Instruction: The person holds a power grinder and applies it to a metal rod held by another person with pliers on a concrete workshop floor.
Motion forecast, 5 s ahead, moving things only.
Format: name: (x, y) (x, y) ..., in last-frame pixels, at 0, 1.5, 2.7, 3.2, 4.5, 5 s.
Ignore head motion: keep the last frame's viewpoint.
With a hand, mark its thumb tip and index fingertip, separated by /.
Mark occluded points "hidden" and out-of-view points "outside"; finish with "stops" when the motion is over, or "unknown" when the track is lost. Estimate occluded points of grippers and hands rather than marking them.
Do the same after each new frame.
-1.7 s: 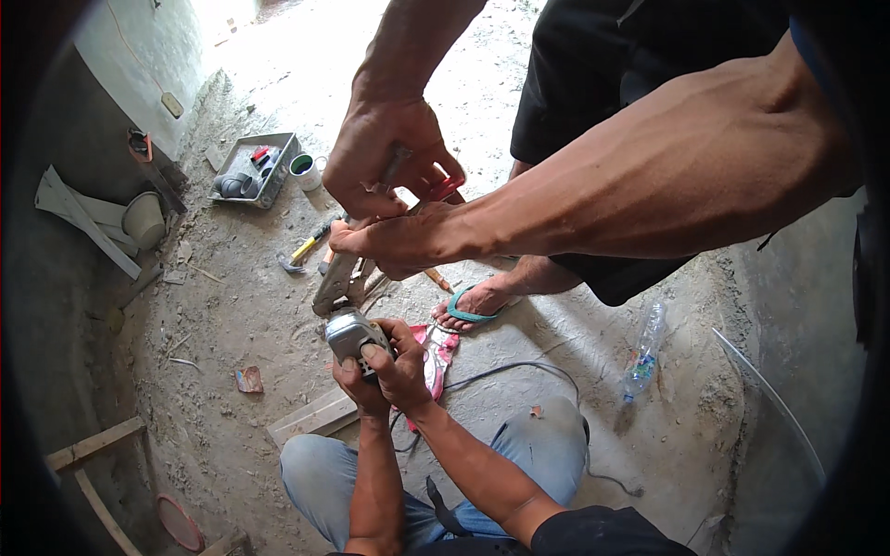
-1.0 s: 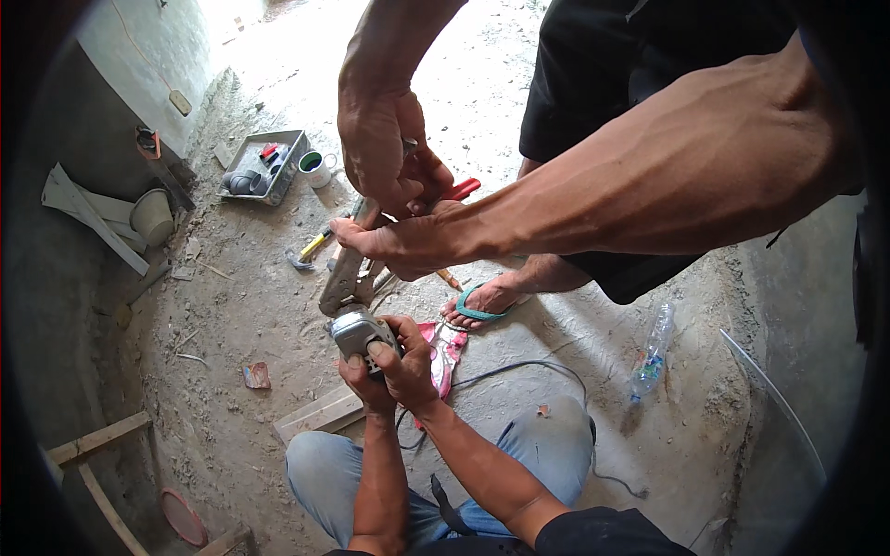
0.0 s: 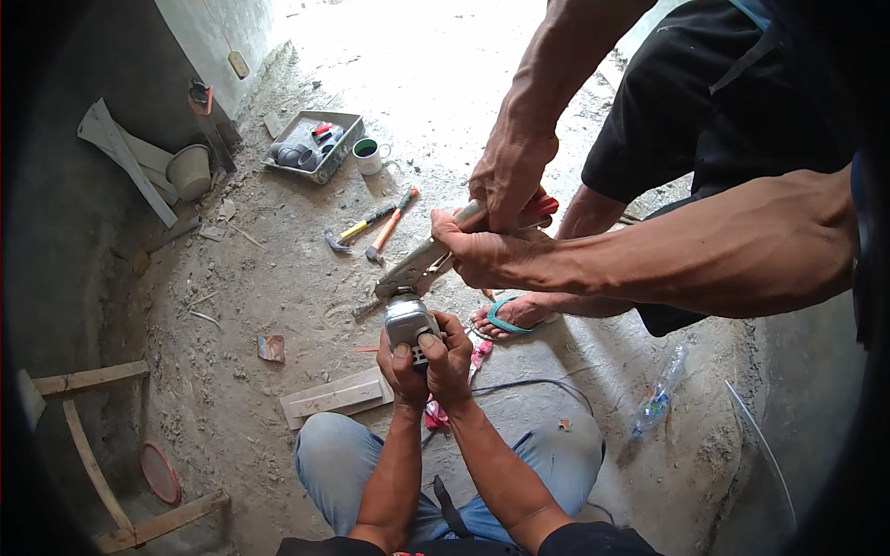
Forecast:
left hand: (399, 346)/(414, 322) (406, 345)/(416, 325) (407, 345)/(417, 325) (404, 347)/(417, 325) (417, 343)/(413, 338) (421, 343)/(420, 332)

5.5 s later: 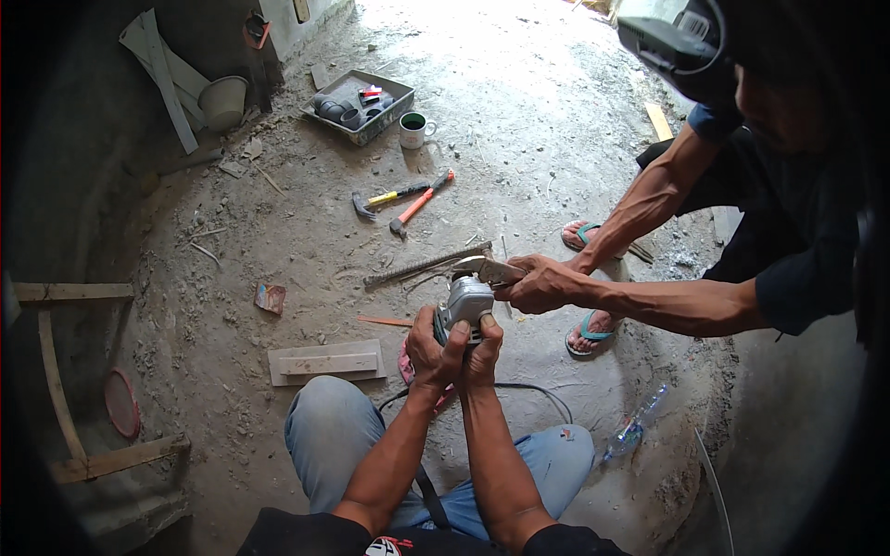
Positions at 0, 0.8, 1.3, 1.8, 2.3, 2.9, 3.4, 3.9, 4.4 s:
teal angle grinder with silver head: (462, 318) (474, 330) (463, 338) (460, 333) (448, 332) (441, 327) (450, 331) (437, 335) (435, 339)
left hand: (465, 325)/(444, 319) (466, 340)/(461, 325) (454, 345)/(457, 328) (447, 344)/(457, 315) (428, 337)/(449, 311) (417, 332)/(442, 308) (403, 333)/(431, 310) (377, 324)/(421, 309) (362, 317)/(426, 300)
right hand: (488, 318)/(464, 307) (492, 335)/(481, 318) (479, 343)/(474, 319) (475, 340)/(473, 314) (460, 338)/(470, 312) (451, 340)/(467, 311) (443, 348)/(474, 314) (424, 353)/(466, 320) (428, 362)/(465, 319)

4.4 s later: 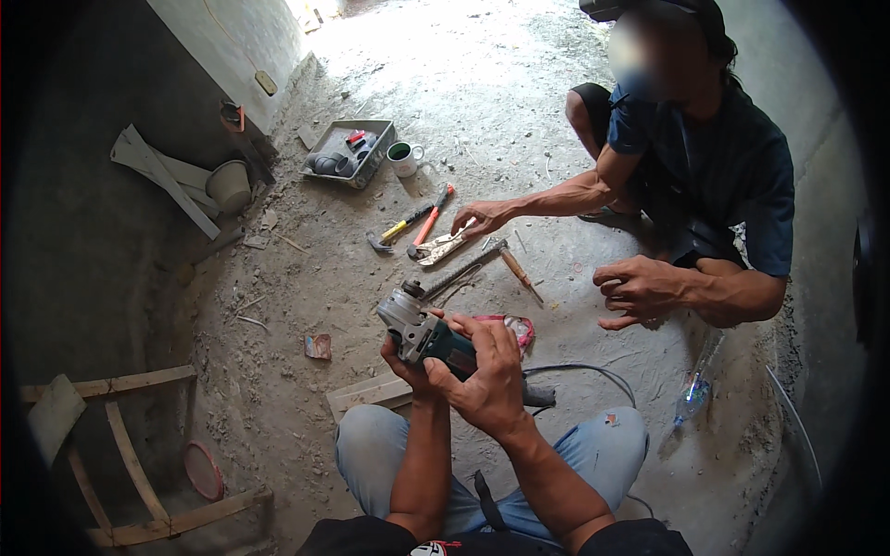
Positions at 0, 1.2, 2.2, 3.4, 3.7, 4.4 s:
teal angle grinder with silver head: (442, 343) (435, 375) (402, 413) (409, 416) (412, 410) (451, 366)
left hand: (378, 339)/(431, 310) (393, 357)/(425, 323) (403, 410)/(380, 394) (400, 425)/(392, 399) (334, 463)/(319, 435) (625, 520)/(613, 478)
right hand: (433, 365)/(460, 318) (453, 417)/(469, 353) (426, 441)/(424, 397) (428, 445)/(419, 398) (430, 436)/(426, 393) (450, 391)/(467, 365)

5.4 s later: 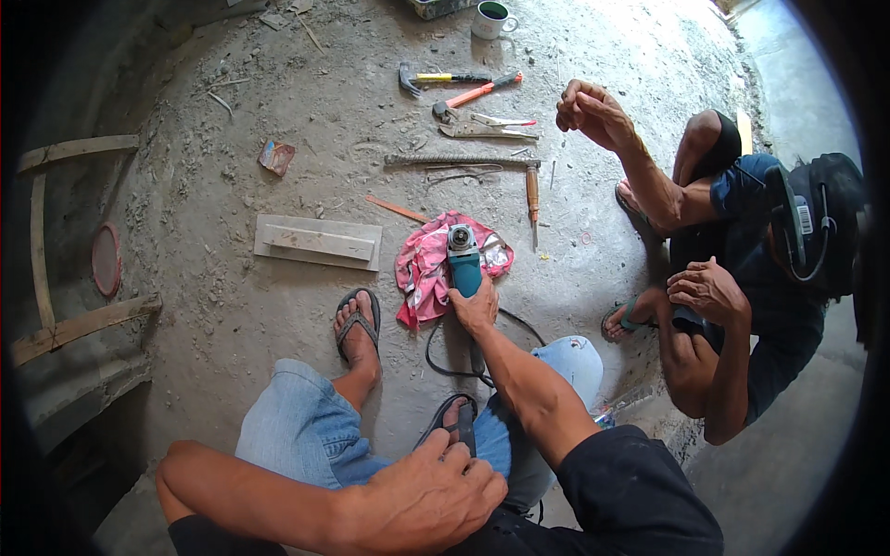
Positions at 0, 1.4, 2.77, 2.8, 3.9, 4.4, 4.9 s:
left hand: (474, 512)/(481, 483) outside (494, 554)/(504, 539) (494, 554)/(502, 538) (464, 532)/(466, 508) (466, 530)/(470, 505) (463, 532)/(475, 500)
right hand: (452, 291)/(485, 273) (396, 341)/(404, 324) stops

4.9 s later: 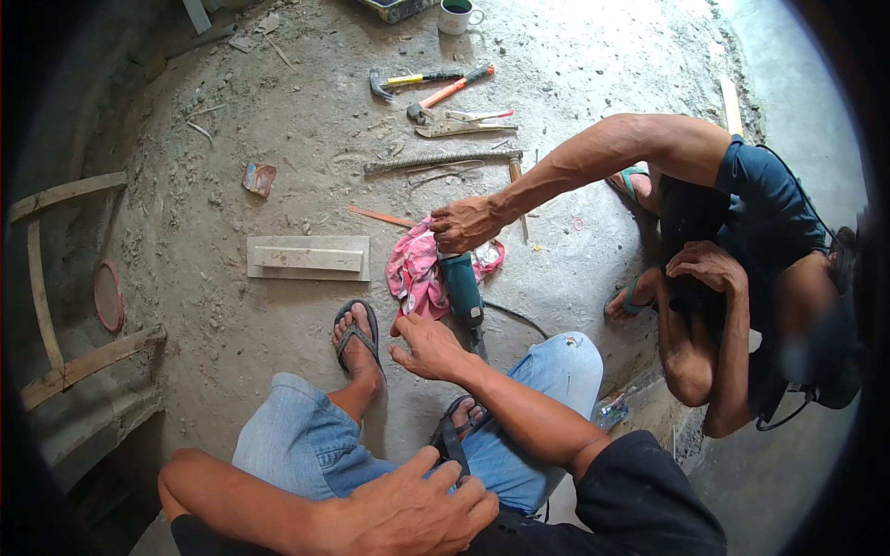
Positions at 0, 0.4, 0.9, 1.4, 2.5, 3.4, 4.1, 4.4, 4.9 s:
left hand: (467, 537)/(475, 505) (469, 536)/(479, 501) (464, 540)/(473, 510) (461, 541)/(473, 510) (465, 541)/(476, 506) (465, 536)/(481, 499) (469, 546)/(470, 511) (459, 548)/(459, 520) (458, 536)/(465, 501)
right hand: (393, 349)/(398, 332) (393, 350)/(398, 333) (393, 350)/(400, 333) (393, 350)/(398, 332) (399, 347)/(409, 331) (414, 315)/(418, 319) (443, 276)/(457, 257) (449, 289)/(478, 267) (428, 308)/(437, 290)

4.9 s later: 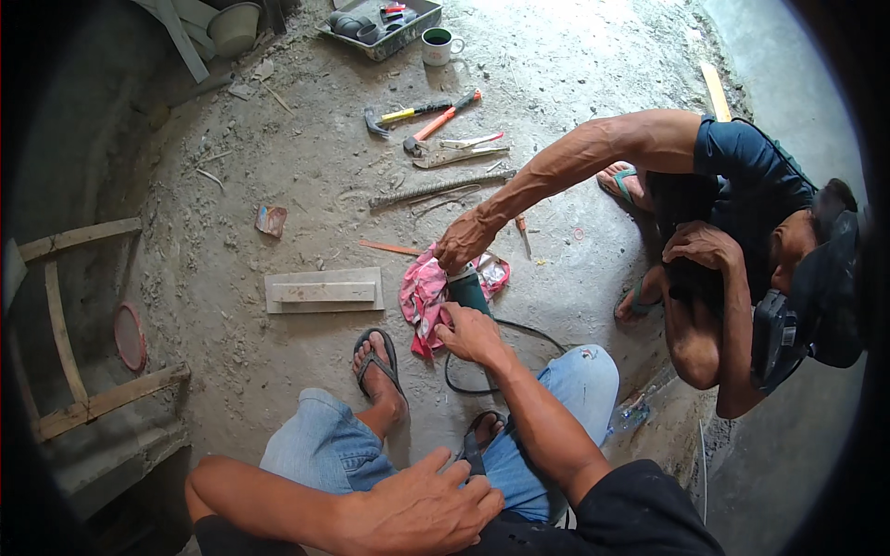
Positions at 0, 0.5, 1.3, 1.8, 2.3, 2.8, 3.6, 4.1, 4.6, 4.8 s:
left hand: (476, 534)/(481, 499) (481, 533)/(488, 502) (478, 522)/(495, 482) stops
right hand: (441, 327)/(448, 311) (431, 336)/(433, 318) stops

